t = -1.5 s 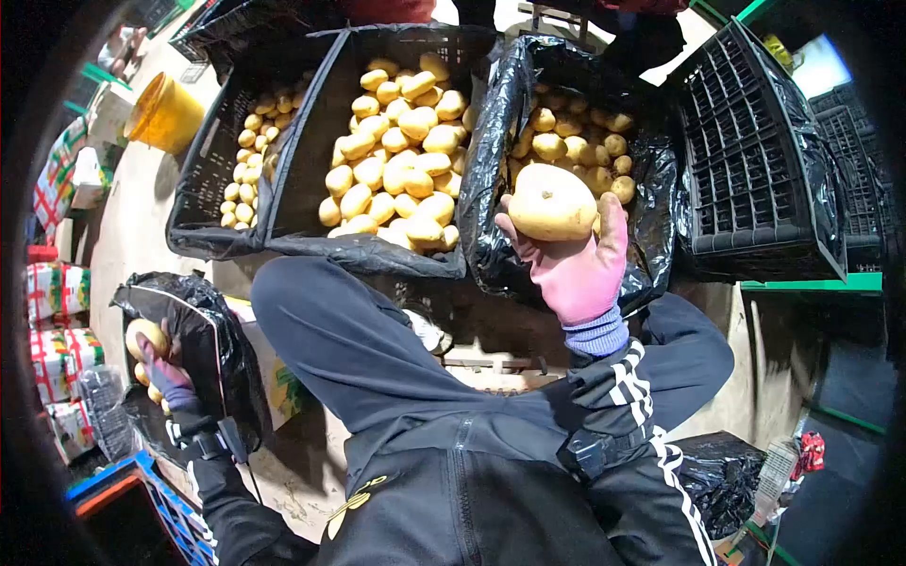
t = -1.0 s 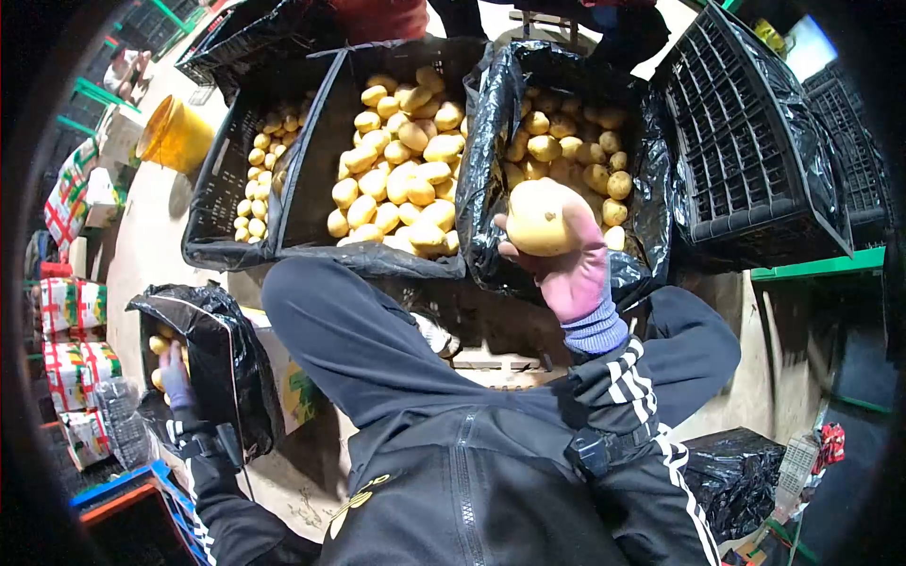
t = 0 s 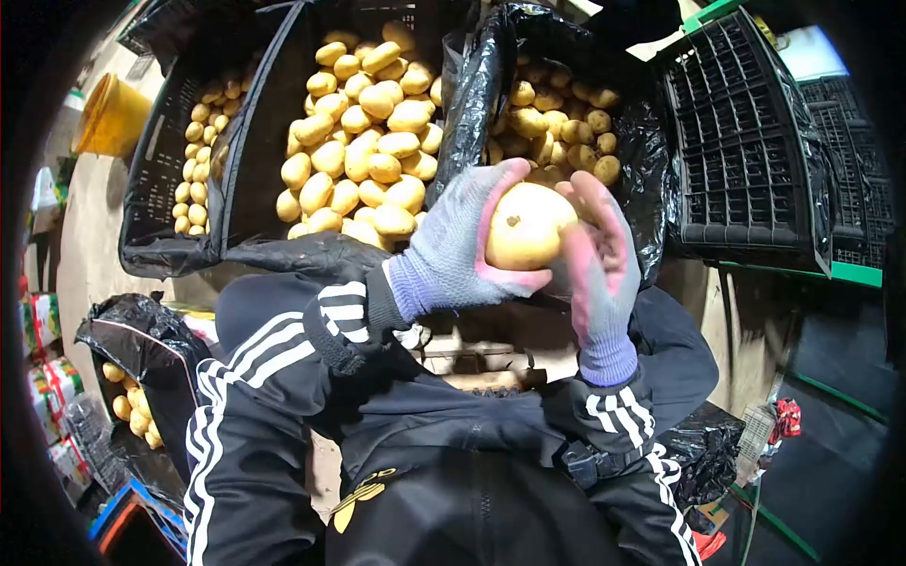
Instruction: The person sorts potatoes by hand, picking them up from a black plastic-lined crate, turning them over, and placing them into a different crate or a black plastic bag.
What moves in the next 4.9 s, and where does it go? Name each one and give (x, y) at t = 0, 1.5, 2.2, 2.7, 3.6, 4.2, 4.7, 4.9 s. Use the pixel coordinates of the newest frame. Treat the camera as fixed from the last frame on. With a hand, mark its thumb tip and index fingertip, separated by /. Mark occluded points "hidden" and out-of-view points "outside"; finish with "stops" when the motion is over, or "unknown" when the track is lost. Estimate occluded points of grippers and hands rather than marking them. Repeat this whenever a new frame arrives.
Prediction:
large potato with a dark spot: (528, 226) (536, 252) (497, 198) (357, 197) hidden hidden hidden hidden
round speckled potato: hidden hidden hidden hidden (500, 196) (493, 205) (503, 222) (498, 254)
oval potato with a split end: hidden hidden hidden hidden hidden hidden (561, 203) (553, 221)
left hand: (533, 281)/(521, 165) (528, 299)/(528, 185) (502, 238)/(498, 155) (385, 162)/(375, 141) (510, 217)/(511, 177) (498, 170)/(514, 193) (538, 241)/(540, 159) (538, 247)/(536, 200)
right hand: (570, 231)/(579, 185) (522, 255)/(561, 199) (574, 226)/(542, 230) (589, 190)/(586, 181) (538, 201)/(518, 206) (596, 177)/(602, 149) (598, 211)/(565, 166) (599, 196)/(562, 185)

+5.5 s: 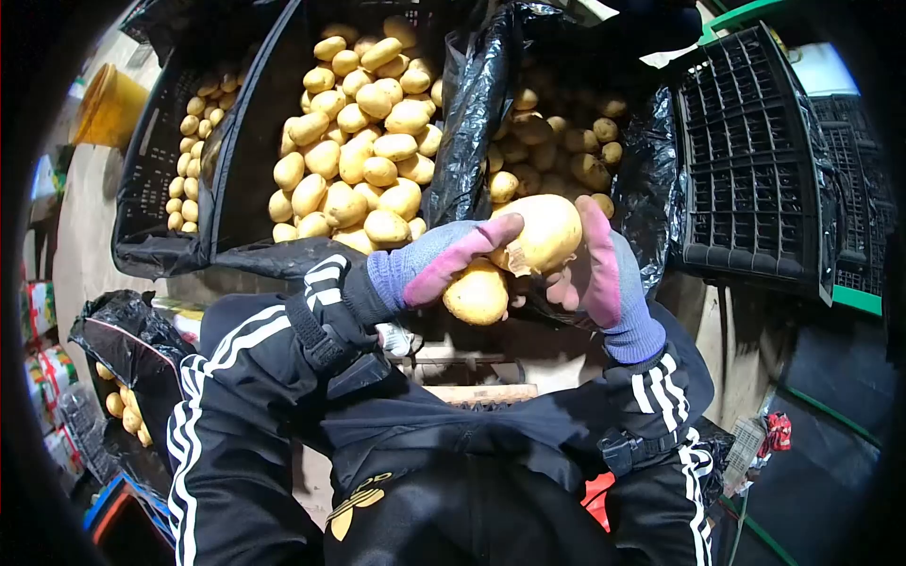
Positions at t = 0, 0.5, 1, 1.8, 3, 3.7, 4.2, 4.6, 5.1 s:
oval potato with a split end: (538, 233) (519, 229) hidden hidden hidden hidden hidden hidden hidden
very large oblong potato: hidden hidden hidden hidden (550, 235) (539, 256) (540, 248) (537, 250) (536, 207)
left hand: (514, 218)/(536, 255) (499, 226)/(523, 263) (98, 401)/(96, 394) (465, 180)/(466, 156) (542, 259)/(524, 203) (524, 201)/(535, 183) (493, 161)/(505, 155) (512, 179)/(544, 165) (522, 200)/(528, 133)
right hand: (587, 202)/(544, 235) (566, 229)/(553, 203) (599, 212)/(572, 198) (577, 183)/(583, 149) (608, 244)/(579, 207) (597, 259)/(555, 235) (610, 238)/(545, 236) (612, 236)/(546, 232) (659, 228)/(690, 194)

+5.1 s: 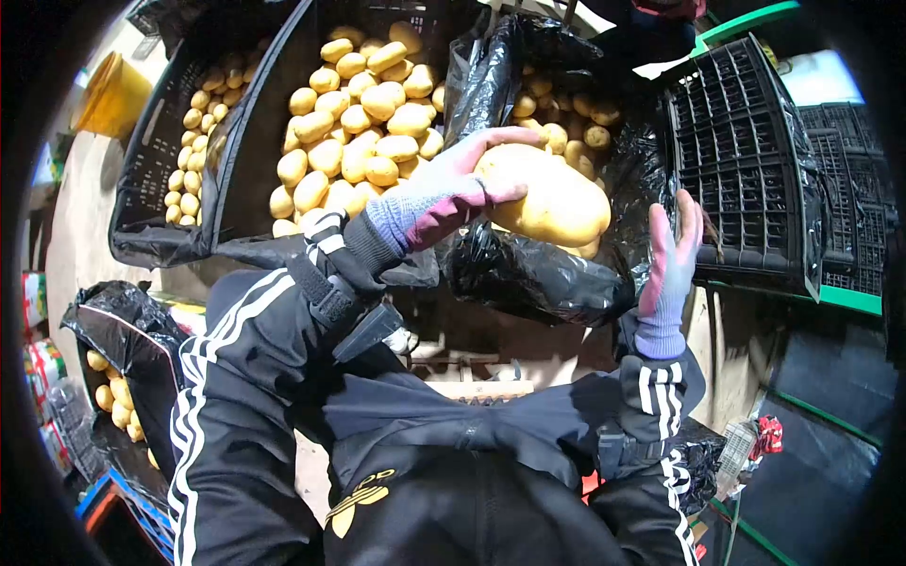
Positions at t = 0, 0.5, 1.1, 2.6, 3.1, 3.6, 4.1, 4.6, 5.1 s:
very large oblong potato: (544, 195) (548, 224) (576, 231) (445, 126) (271, 191) (274, 206) (277, 220) stops
large scabby potato: hidden hidden hidden hidden hidden hidden hidden (528, 128) (528, 180)
left hand: (534, 186)/(535, 131) (496, 123)/(535, 144) (477, 114)/(495, 95) (438, 129)/(457, 106) (275, 198)/(276, 177) (404, 1)/outside (465, 82)/(478, 80) (421, 90)/(432, 91) (528, 210)/(534, 124)
right hand: (652, 221)/(680, 191) (530, 277)/(585, 197) (546, 286)/(619, 205) (516, 204)/(474, 207) (555, 203)/(531, 199) (587, 214)/(564, 201) (574, 190)/(569, 181) (516, 134)/(526, 119) (574, 147)/(521, 152)

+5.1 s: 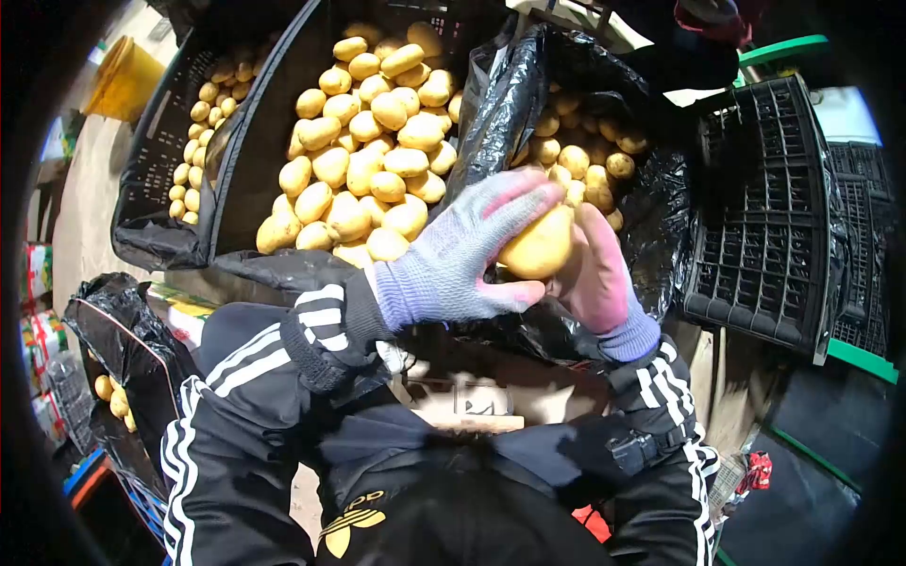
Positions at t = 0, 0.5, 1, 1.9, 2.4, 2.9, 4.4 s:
large scabby potato: (537, 241) (418, 135) (417, 144) (407, 145) (440, 198) (409, 187) (70, 399)
round blemished potato: hidden hidden hidden (544, 219) (544, 259) (468, 234) (89, 386)
left hand: (531, 279)/(550, 182) (354, 125)/(397, 107) (367, 132)/(407, 118) (374, 152)/(415, 127) (372, 159)/(458, 160) (346, 150)/(446, 142) (64, 411)/(64, 377)
right hand: (594, 204)/(533, 200) (511, 214)/(511, 205) (526, 241)/(527, 222) (551, 206)/(532, 212) (602, 231)/(515, 231) (567, 254)/(566, 239) (623, 295)/(535, 269)

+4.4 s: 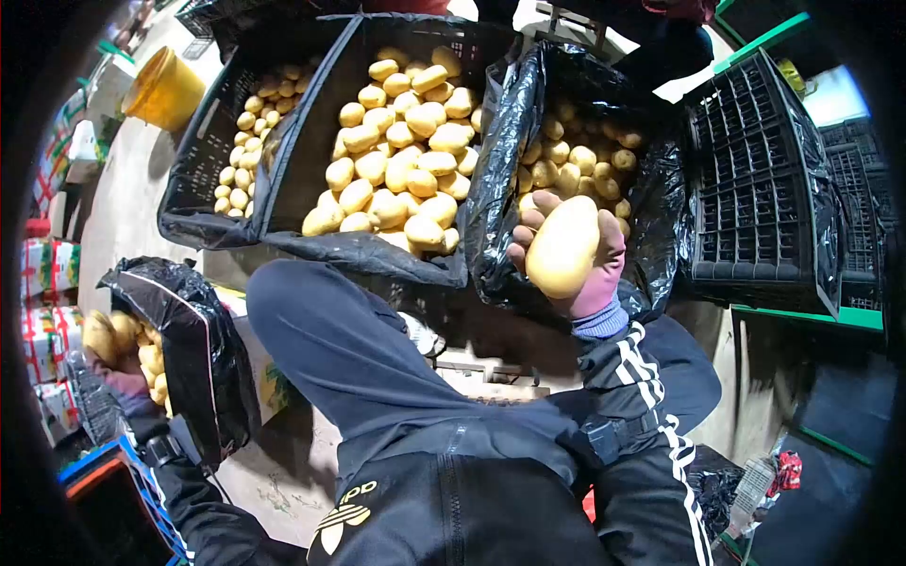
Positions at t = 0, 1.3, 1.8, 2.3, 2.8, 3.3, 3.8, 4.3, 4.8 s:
long smooth potato: (563, 246) (451, 177) (389, 140) stops
plump yellow potato: hidden hidden hidden hidden (537, 212) (544, 213) (506, 194) (442, 185) hidden
left hand: (89, 347)/(97, 320) (422, 129)/(482, 153) (397, 127)/(443, 141) (423, 111)/(477, 127) (427, 100)/(469, 115) (546, 236)/(542, 166) (495, 156)/(510, 166) (384, 114)/(419, 120) (538, 193)/(539, 139)
right hand: (614, 214)/(541, 197) (607, 205)/(609, 198) (532, 217)/(528, 190) (549, 219)/(553, 190) (535, 213)/(536, 200) (567, 184)/(524, 193) (556, 170)/(551, 184) (570, 188)/(577, 179) (592, 171)/(572, 161)

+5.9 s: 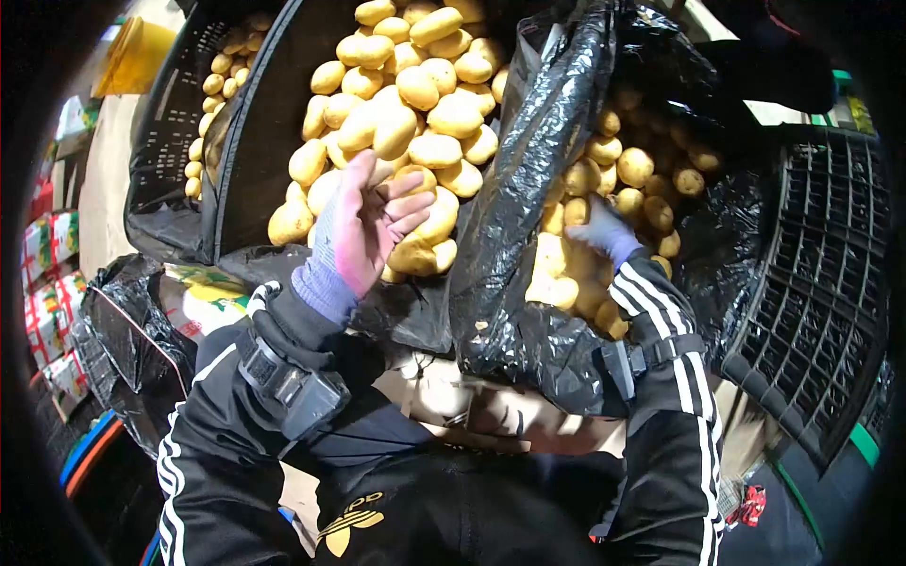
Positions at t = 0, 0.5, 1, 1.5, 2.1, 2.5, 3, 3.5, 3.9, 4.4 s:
round potato with dirt marks: (576, 214) (600, 252) (547, 351) (537, 405) (538, 375) (533, 376) (414, 202) (433, 205) (418, 186) hidden
oval yellow potato: hidden hidden hidden hidden hidden hidden hidden hidden (602, 292) (470, 306)
left hand: (361, 158)/(401, 162) (479, 225)/(489, 191) (527, 402)/(561, 293) (513, 423)/(563, 367) (518, 398)/(561, 310) (520, 410)/(559, 323) (403, 187)/(413, 185) (407, 175)/(457, 207) (427, 197)/(437, 193) (437, 292)/(496, 278)
right hand: (564, 231)/(582, 190) (633, 227)/(586, 223) (586, 363)/(571, 300) (587, 394)/(583, 313) (566, 424)/(612, 318) (594, 370)/(586, 326) (647, 232)/(665, 205) (645, 213)/(651, 202) (642, 254)/(588, 243) (624, 341)/(600, 297)

